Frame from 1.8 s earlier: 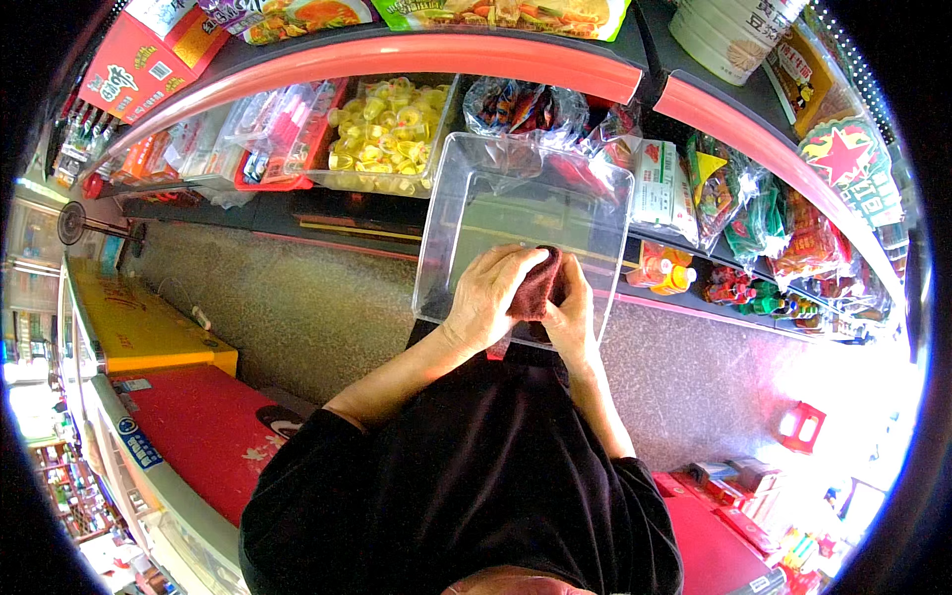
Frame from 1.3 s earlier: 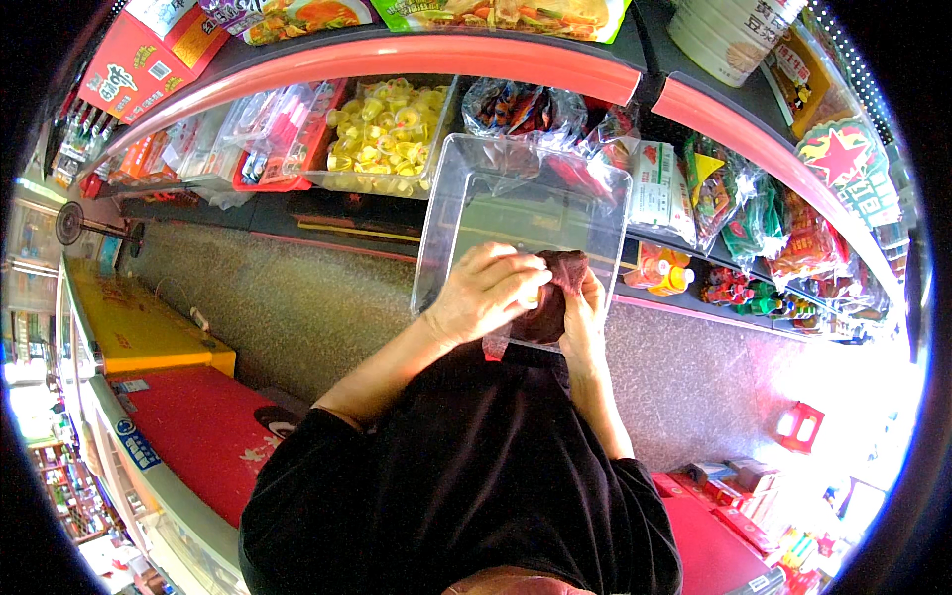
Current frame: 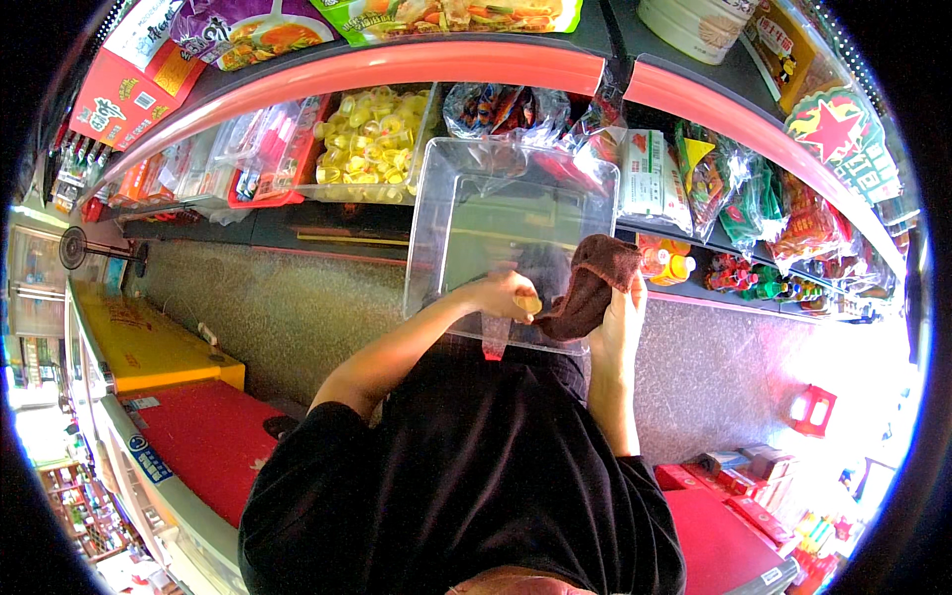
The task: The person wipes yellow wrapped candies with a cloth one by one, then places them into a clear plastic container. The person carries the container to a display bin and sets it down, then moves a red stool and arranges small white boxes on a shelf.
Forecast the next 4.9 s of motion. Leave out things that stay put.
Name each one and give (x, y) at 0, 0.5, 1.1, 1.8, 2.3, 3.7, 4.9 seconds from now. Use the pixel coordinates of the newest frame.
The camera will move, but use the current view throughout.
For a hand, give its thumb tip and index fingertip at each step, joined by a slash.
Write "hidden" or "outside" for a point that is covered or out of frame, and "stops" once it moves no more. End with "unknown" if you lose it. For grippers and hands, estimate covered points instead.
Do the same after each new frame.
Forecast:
brown cloth: (589, 283) (531, 279) (545, 281) (559, 281) (540, 275) (549, 285) (533, 295)
small yellow jelly candy: (528, 302) (518, 281) (500, 244) (529, 266) (519, 268) (515, 268) (466, 226)
left hand: (529, 322)/(532, 305) (530, 283)/(531, 254) (510, 252)/(509, 222) (537, 281)/(525, 243) (532, 287)/(530, 245) (535, 298)/(524, 243) (482, 249)/(461, 212)
right hand: (617, 265)/(610, 251) (529, 277)/(540, 249) (561, 266)/(549, 247) (560, 271)/(555, 258) (535, 280)/(536, 254) (554, 274)/(545, 258) (551, 269)/(544, 266)

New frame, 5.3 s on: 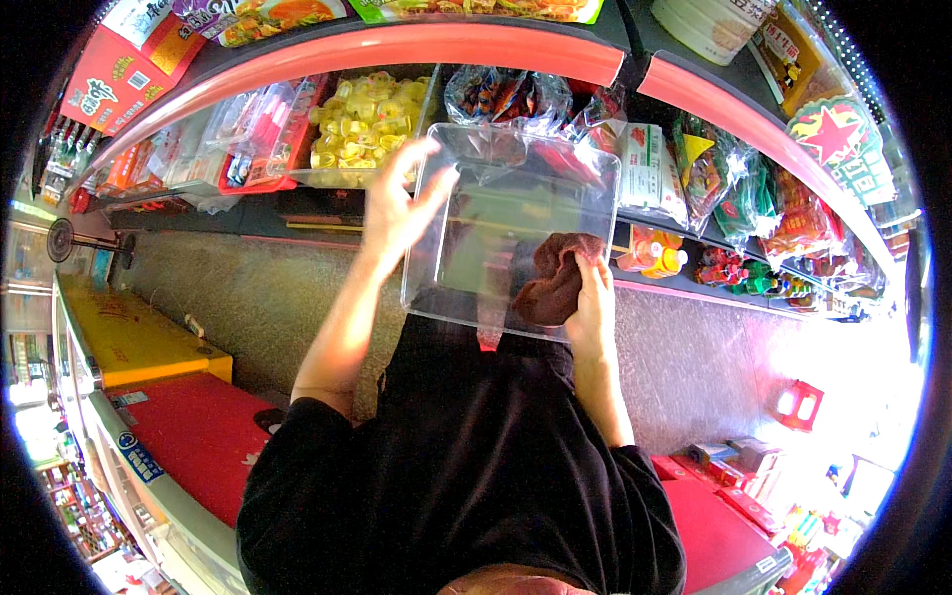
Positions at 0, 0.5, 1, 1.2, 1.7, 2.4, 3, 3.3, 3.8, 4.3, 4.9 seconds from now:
brown cloth: (555, 278) (625, 276) (528, 234) (523, 300) (584, 276) (444, 342) (554, 303) (592, 298) (582, 291) (531, 287) (515, 275)
empty clear plastic container: (512, 231) (513, 232) (567, 272) (597, 307) (592, 344) (360, 360) (277, 304) (296, 245) (316, 212) (238, 242) (238, 242)
clear container of yellow jelly candies: (369, 125) (369, 125) (369, 125) (369, 125) (369, 125) (369, 125) (369, 125) (369, 125) (369, 125) (369, 125) (362, 169)
left hand: (453, 179)/(435, 147) (422, 241)/(409, 243) (464, 281)/(444, 287) (472, 307)/(450, 312) (478, 346)/(461, 356) (380, 330)/(359, 336) (263, 324)/(260, 333) (302, 266)/(295, 278) (348, 219)/(347, 230) (334, 147)/(341, 171) (367, 211)/(375, 214)
right hand: (580, 252)/(578, 241) (678, 248)/(667, 233) (518, 261)/(516, 235) (464, 299)/(457, 278) (613, 247)/(625, 231) (447, 357)/(435, 339) (609, 267)/(566, 248) (653, 265)/(612, 245) (640, 259)/(606, 243) (546, 249)/(534, 244) (514, 228)/(510, 224)

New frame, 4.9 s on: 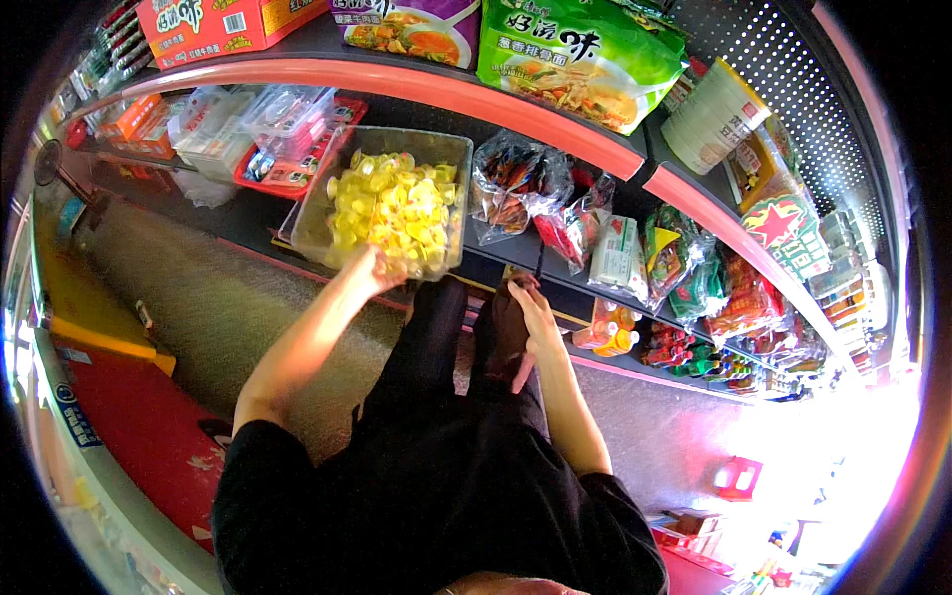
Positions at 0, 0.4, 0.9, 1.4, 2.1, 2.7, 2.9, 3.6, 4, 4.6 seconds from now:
brown cloth: (506, 324) (484, 233) (478, 218) (491, 273) (685, 359) (817, 503) (827, 494) (841, 484) (843, 487) (830, 531)
clear container of yellow jelly candies: (388, 202) (394, 226) (399, 230) (413, 249) (633, 322) (812, 453) (826, 448) (845, 447) (845, 456) (839, 503)
left hand: (380, 242)/(384, 248) (372, 291)/(380, 294) (311, 221)/(333, 235) (362, 236)/(384, 236) (561, 299)/(555, 315) (798, 401)/(787, 414) (820, 402)/(811, 416) (848, 408)/(842, 417) (847, 424)/(841, 432) (844, 478)/(839, 485)
right hand: (513, 284)/(508, 281) (458, 237)/(476, 230) (460, 231)/(470, 229) (455, 240)/(459, 235) (677, 330)/(676, 330) (820, 498)/(813, 505) (829, 489)/(822, 496) (842, 479)/(838, 484) (844, 484)/(840, 488) (832, 526)/(829, 529)

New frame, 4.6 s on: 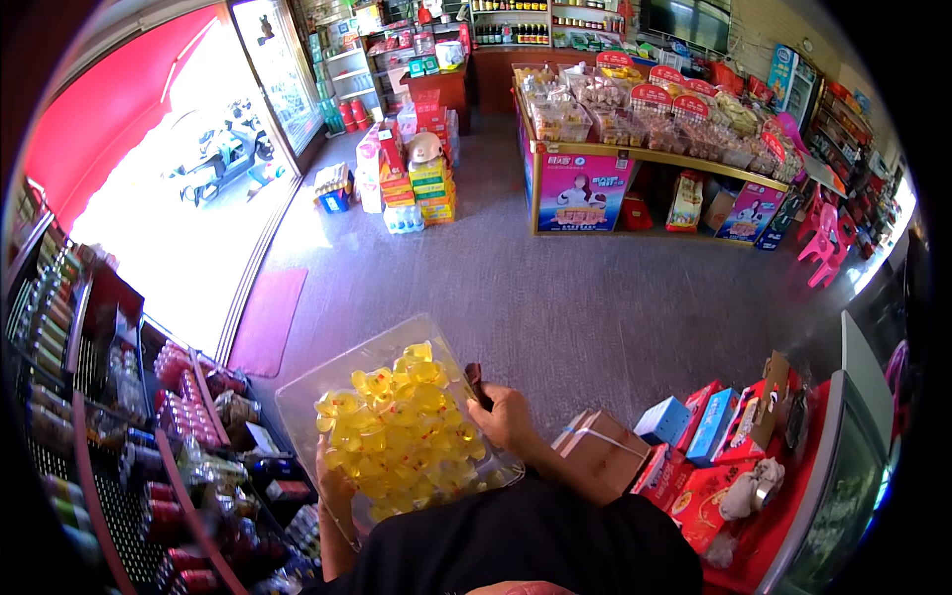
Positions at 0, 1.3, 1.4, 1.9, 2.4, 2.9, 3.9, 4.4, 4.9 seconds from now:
brown cloth: (478, 385) (489, 121) (487, 118) (466, 92) (474, 75) (493, 66) (515, 52) (531, 56) (535, 59)
clear container of yellow jelly candies: (399, 427) (438, 131) (437, 125) (437, 104) (451, 78) (468, 64) (499, 46) (521, 50) (542, 58)
left hand: (328, 437)/(345, 424) (405, 151)/(420, 151) (405, 141)/(419, 142) (407, 122)/(417, 122) (429, 87)/(432, 90) (450, 68)/(455, 71) unknown
right hand: (471, 402)/(478, 399) (483, 123)/(489, 124) (481, 119)/(487, 121) (463, 94)/(467, 95) (472, 76)/(476, 77) (490, 67)/(493, 68) (511, 52)/(513, 53) (527, 55)/(527, 57) (534, 58)/(534, 60)

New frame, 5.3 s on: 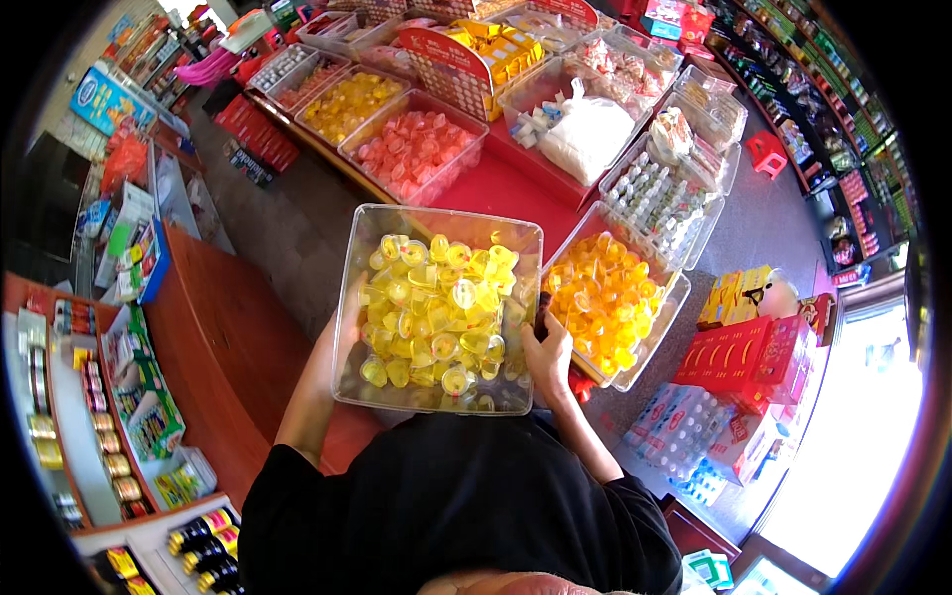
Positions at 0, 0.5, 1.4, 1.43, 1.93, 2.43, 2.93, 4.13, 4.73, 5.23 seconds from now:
brown cloth: (541, 315) (536, 308) (529, 307) (532, 306) (538, 304) (457, 320) (483, 304) (476, 311) (502, 495) (546, 522)
clear container of yellow jelly candies: (440, 311) (452, 263) (465, 254) (467, 253) (484, 242) (471, 226) (508, 211) stops
right hand: (529, 328)/(536, 332) (519, 308)/(529, 313) (520, 304)/(530, 309) (521, 302)/(532, 307) (517, 304)/(543, 305) (456, 329)/(473, 317) (516, 277)/(507, 289) (504, 286)/(496, 298) (505, 492)/(500, 495) (555, 520)/(550, 517)

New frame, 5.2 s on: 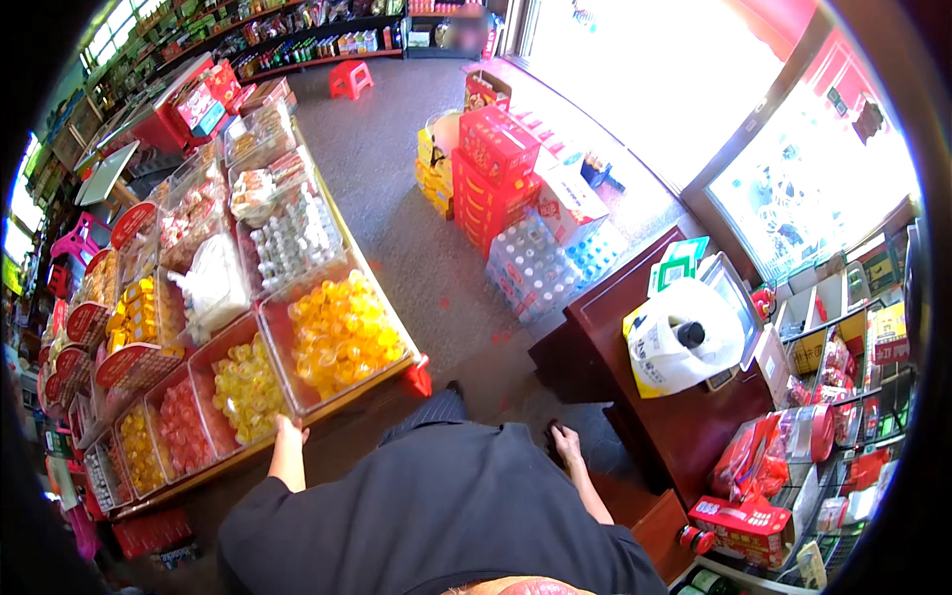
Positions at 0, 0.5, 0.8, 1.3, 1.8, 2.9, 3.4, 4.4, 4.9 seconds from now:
brown cloth: (553, 436) (498, 291) (451, 257) (409, 188) (411, 127) (389, 68) (413, 52) (407, 44) (389, 36)
left hand: (274, 413)/(287, 416) (273, 435)/(282, 435) (272, 440)/(271, 448) (195, 308)/(184, 319) outside outside outside outside outside
right hand: (552, 429)/(550, 430) (496, 290)/(500, 295) (441, 252)/(446, 256) (393, 178)/(399, 184) (404, 115)/(406, 120) (389, 63)/(391, 68) (409, 47)/(411, 52) (408, 39)/(410, 44) (392, 33)/(393, 35)

